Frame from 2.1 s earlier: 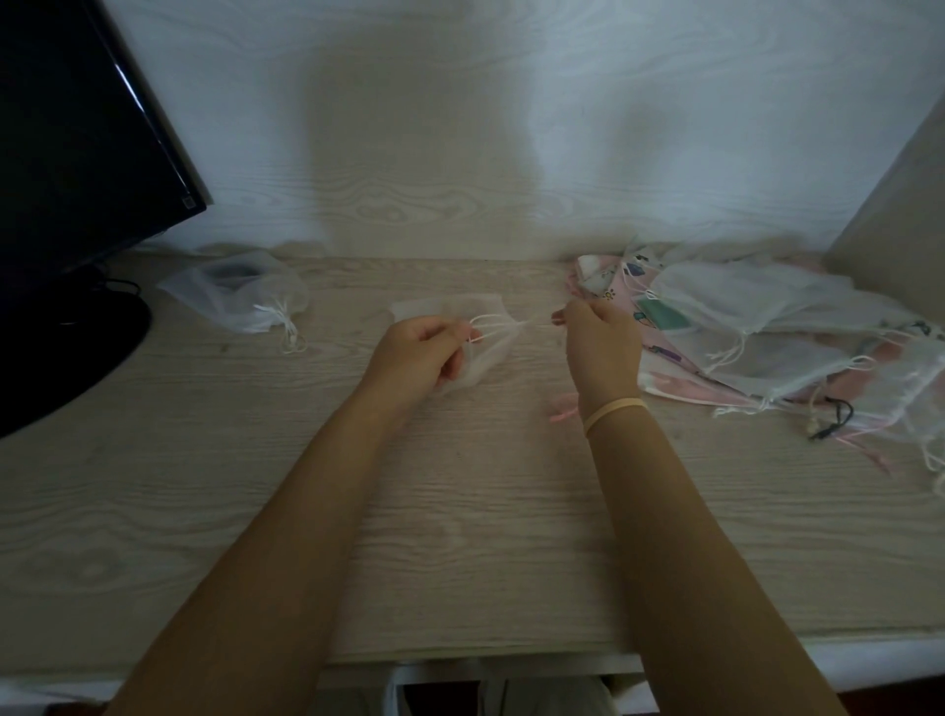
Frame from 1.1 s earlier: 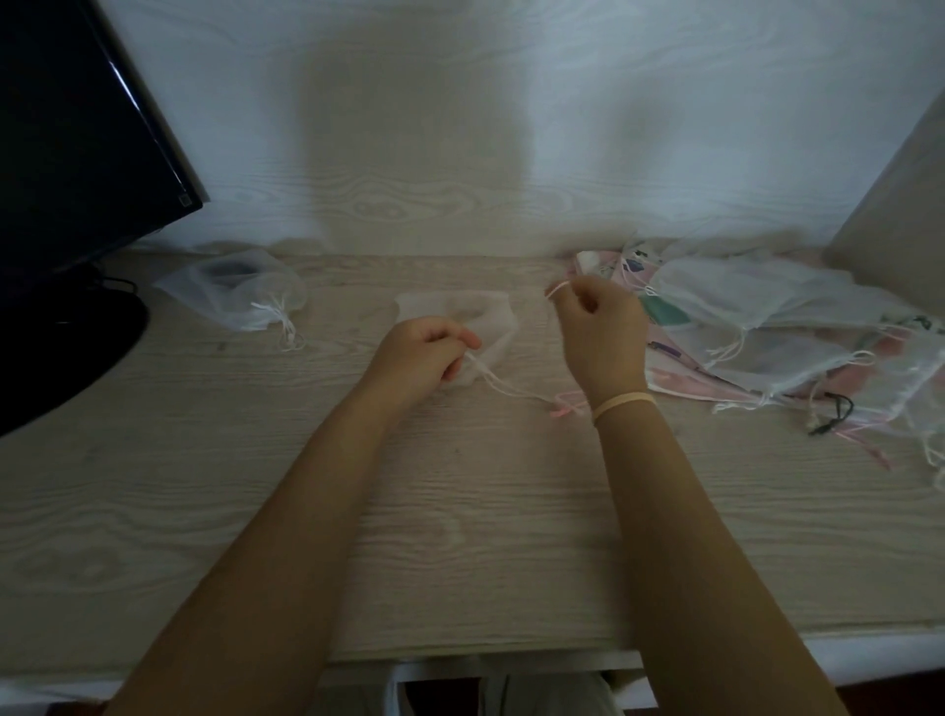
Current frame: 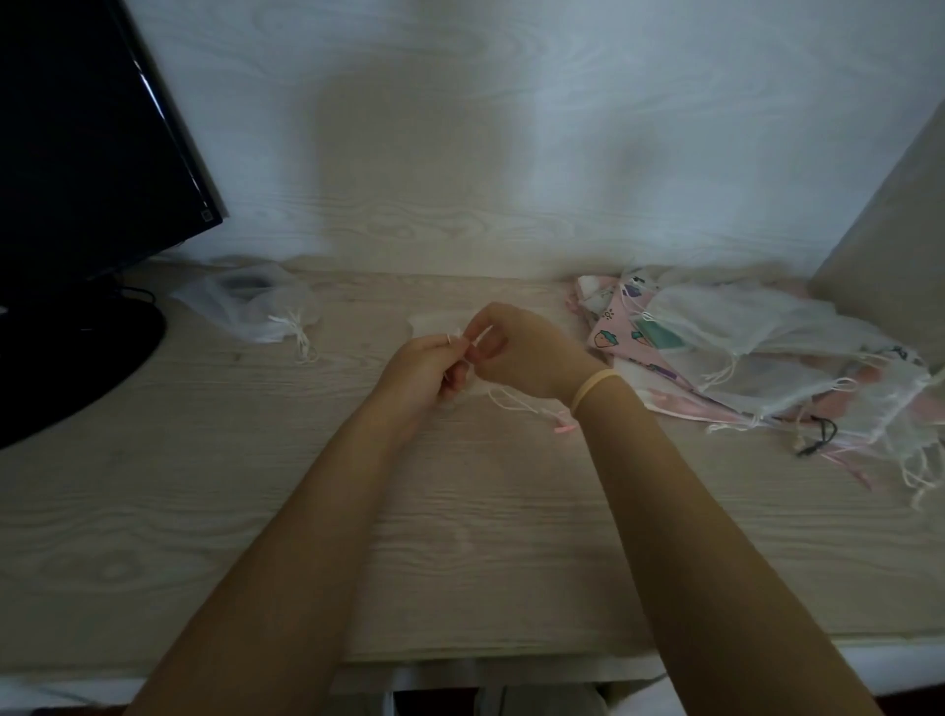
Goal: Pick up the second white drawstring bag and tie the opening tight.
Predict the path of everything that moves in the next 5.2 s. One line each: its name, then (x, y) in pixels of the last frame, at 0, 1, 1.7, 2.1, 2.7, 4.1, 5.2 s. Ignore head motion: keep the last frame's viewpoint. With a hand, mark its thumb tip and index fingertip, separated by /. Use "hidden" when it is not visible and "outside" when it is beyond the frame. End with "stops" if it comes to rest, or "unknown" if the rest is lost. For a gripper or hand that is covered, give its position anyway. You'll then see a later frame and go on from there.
white mesh drawstring bag: (461, 340) (462, 342) (472, 352) (469, 350) (465, 351) (472, 335) (502, 329)
left hand: (463, 341)/(476, 362) (470, 337)/(478, 337) (485, 364)/(491, 348) (486, 361)/(482, 347) (475, 351)/(483, 349) (461, 343)/(470, 364) (465, 362)/(450, 386)
right hand: (471, 362)/(467, 345) (476, 358)/(476, 370) (490, 365)/(489, 356) (489, 374)/(475, 368) (503, 355)/(498, 367) (494, 380)/(496, 371) (493, 367)/(501, 355)

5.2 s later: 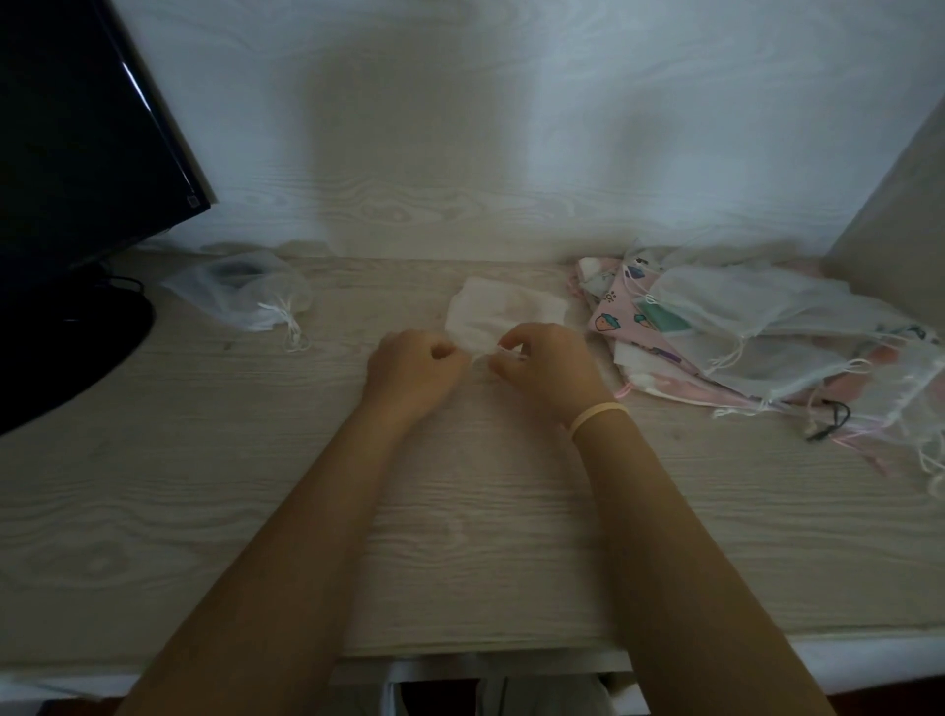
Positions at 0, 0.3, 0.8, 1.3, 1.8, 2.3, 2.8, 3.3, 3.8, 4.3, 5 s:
white mesh drawstring bag: (502, 314) (501, 313) (499, 314) (502, 312) (496, 316) (484, 324) (490, 330) (490, 323) (496, 323) (487, 321) (488, 340)
left hand: (463, 349)/(449, 373) (481, 327)/(483, 359) (464, 347)/(479, 362) (469, 339)/(474, 361) (493, 332)/(507, 337) (508, 367)/(502, 374) (470, 334)/(480, 365) (477, 345)/(480, 380) (464, 322)/(479, 327) (479, 330)/(476, 324) (479, 334)/(472, 331)
right hand: (493, 354)/(501, 342) (486, 341)/(496, 338) (491, 342)/(493, 335) (499, 338)/(503, 333) (488, 344)/(494, 345) (506, 323)/(504, 307) (483, 353)/(478, 342) (486, 359)/(484, 352) (491, 346)/(490, 343) (483, 350)/(492, 339) (482, 355)/(491, 342)

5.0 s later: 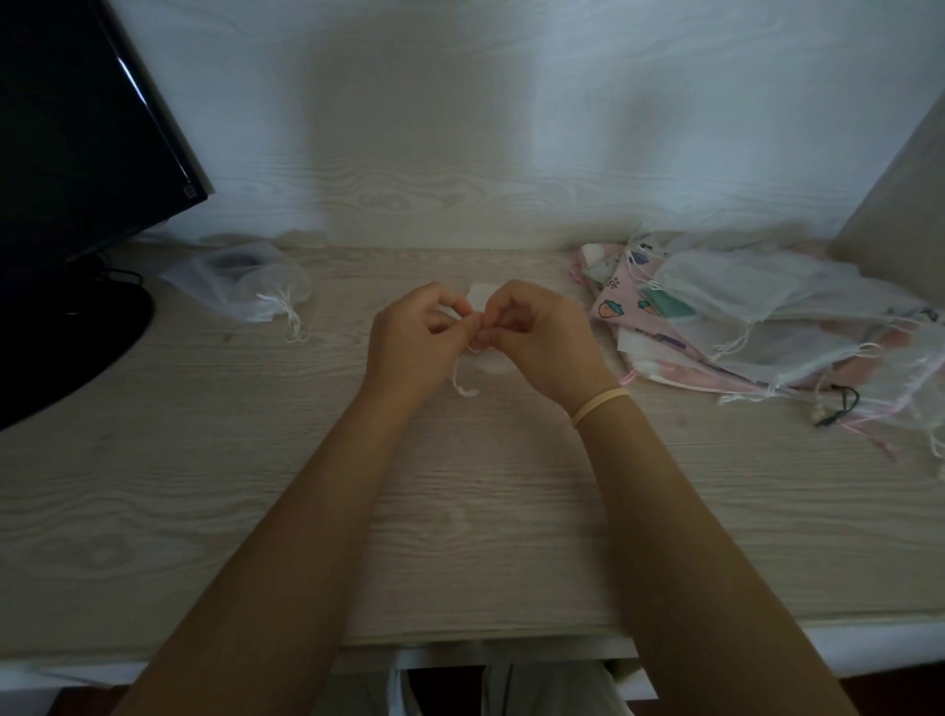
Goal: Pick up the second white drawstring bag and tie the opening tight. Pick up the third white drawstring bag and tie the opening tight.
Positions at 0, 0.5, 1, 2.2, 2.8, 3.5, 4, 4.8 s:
white mesh drawstring bag: (487, 325) (490, 323) (499, 321) (511, 327) (510, 339) (514, 336) (416, 278) (293, 279)
left hand: (478, 319)/(471, 316) (478, 330)/(473, 318) (481, 333)/(480, 321) (481, 319)/(478, 313) (469, 359)/(456, 369) (490, 362)/(483, 336) (366, 280)/(367, 297) (506, 296)/(505, 320)
right hand: (481, 341)/(491, 327) (490, 325)/(486, 317) (487, 331)/(479, 325) (487, 321)/(480, 323) (527, 311)/(529, 296) (543, 311)/(548, 297) (446, 277)/(455, 198) (626, 289)/(638, 254)

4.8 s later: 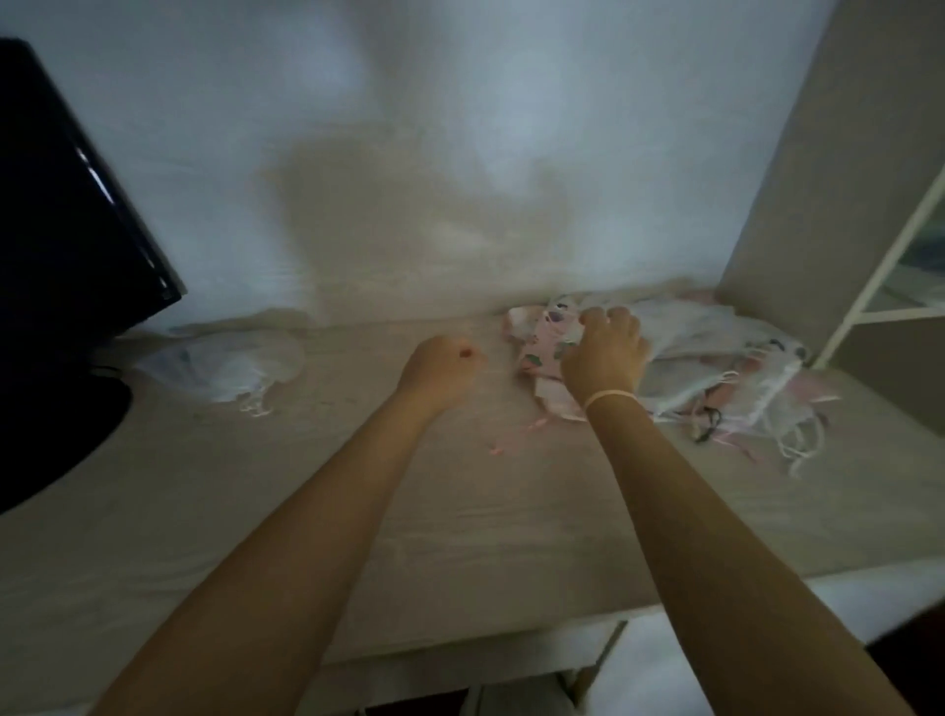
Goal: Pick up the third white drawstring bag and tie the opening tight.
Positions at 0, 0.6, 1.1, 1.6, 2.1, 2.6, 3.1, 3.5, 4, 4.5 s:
white mesh drawstring bag with pink item: (660, 328) (711, 341) (649, 349) (435, 384) (442, 395) (437, 387) (437, 383) (434, 394) (441, 405) (456, 382)
left hand: (481, 359)/(481, 378) (628, 409)/(641, 400) (522, 359)/(520, 376) (381, 364)/(386, 383) (407, 366)/(406, 426) (357, 399)/(355, 411) (342, 373)/(351, 406) (339, 393)/(335, 410) (384, 390)/(378, 416) (412, 373)/(405, 407)
right hand: (581, 349)/(589, 320) (681, 398)/(680, 372) (592, 378)/(592, 375) (487, 415)/(474, 420) (502, 430)/(502, 395) (532, 401)/(537, 410) (559, 372)/(555, 393) (551, 382)/(543, 384) (551, 373)/(553, 393) (480, 412)/(498, 419)

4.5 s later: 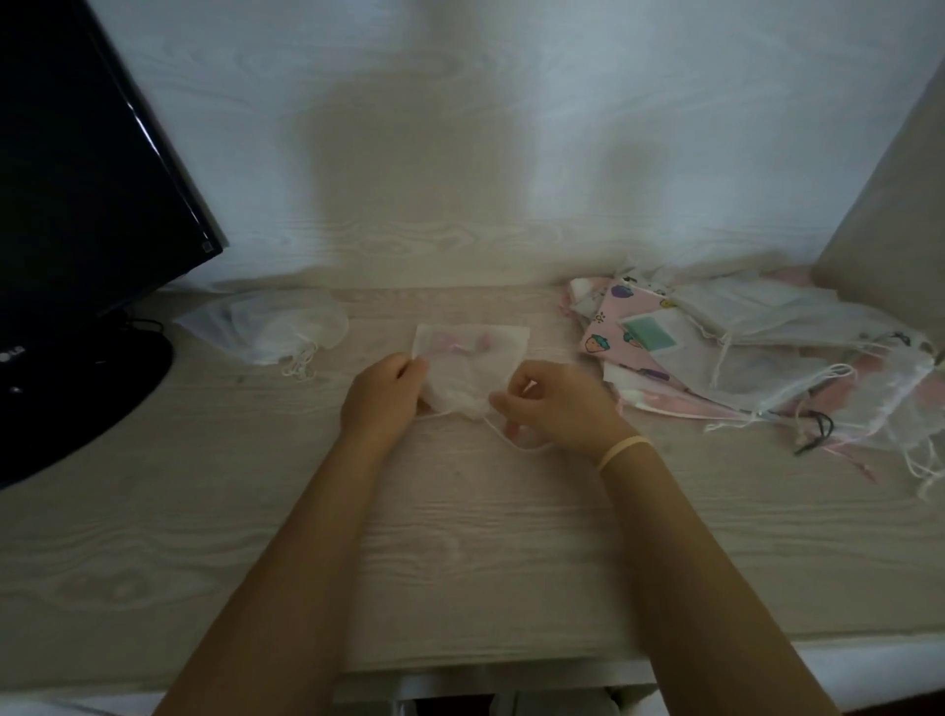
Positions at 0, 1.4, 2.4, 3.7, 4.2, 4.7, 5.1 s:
white mesh drawstring bag with pink item: (468, 368) (466, 360) (458, 361) (472, 382) (484, 393) stops
left hand: (421, 355)/(414, 392) (437, 374)/(436, 360) (449, 393)/(471, 363) (489, 403)/(490, 413) (511, 416)/(513, 430) (493, 390)/(505, 417) (472, 380)/(472, 414)
right hand: (495, 398)/(514, 406) (503, 367)/(513, 384) (468, 377)/(467, 389) (509, 352)/(512, 345) (503, 364)/(502, 355) (526, 358)/(519, 327) (478, 399)/(481, 388)

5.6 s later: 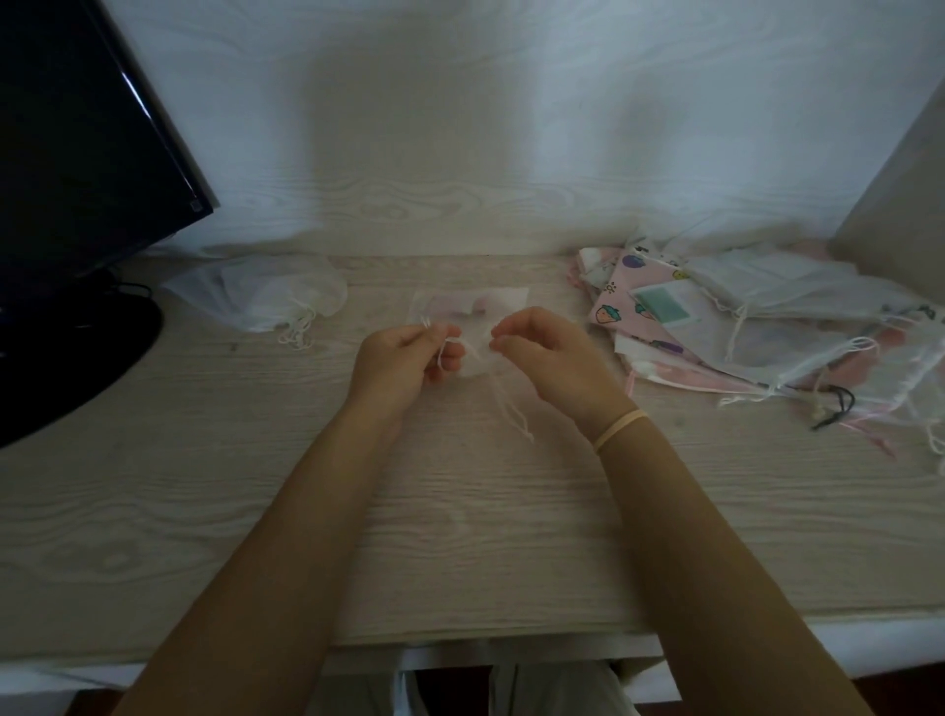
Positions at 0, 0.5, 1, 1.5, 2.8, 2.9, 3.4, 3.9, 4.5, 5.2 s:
white mesh drawstring bag with pink item: (472, 329) (469, 326) (469, 328) (469, 328) (471, 328) (468, 326) (471, 324) (481, 342) (496, 326) (470, 327)
left hand: (440, 327)/(458, 334) (472, 334)/(483, 334) (471, 349)/(474, 341) (498, 377)/(499, 355) (491, 359)/(489, 348) (483, 355)/(481, 345) (468, 330)/(475, 337) (438, 326)/(441, 336) (414, 321)/(417, 324) (478, 353)/(486, 387)
right hand: (499, 341)/(496, 334) (476, 352)/(488, 335) (478, 365)/(484, 363) (502, 372)/(483, 352) (518, 344)/(512, 359) (523, 332)/(521, 349) (535, 294)/(562, 329) (517, 315)/(541, 343) (504, 367)/(508, 352) (507, 363)/(511, 350)

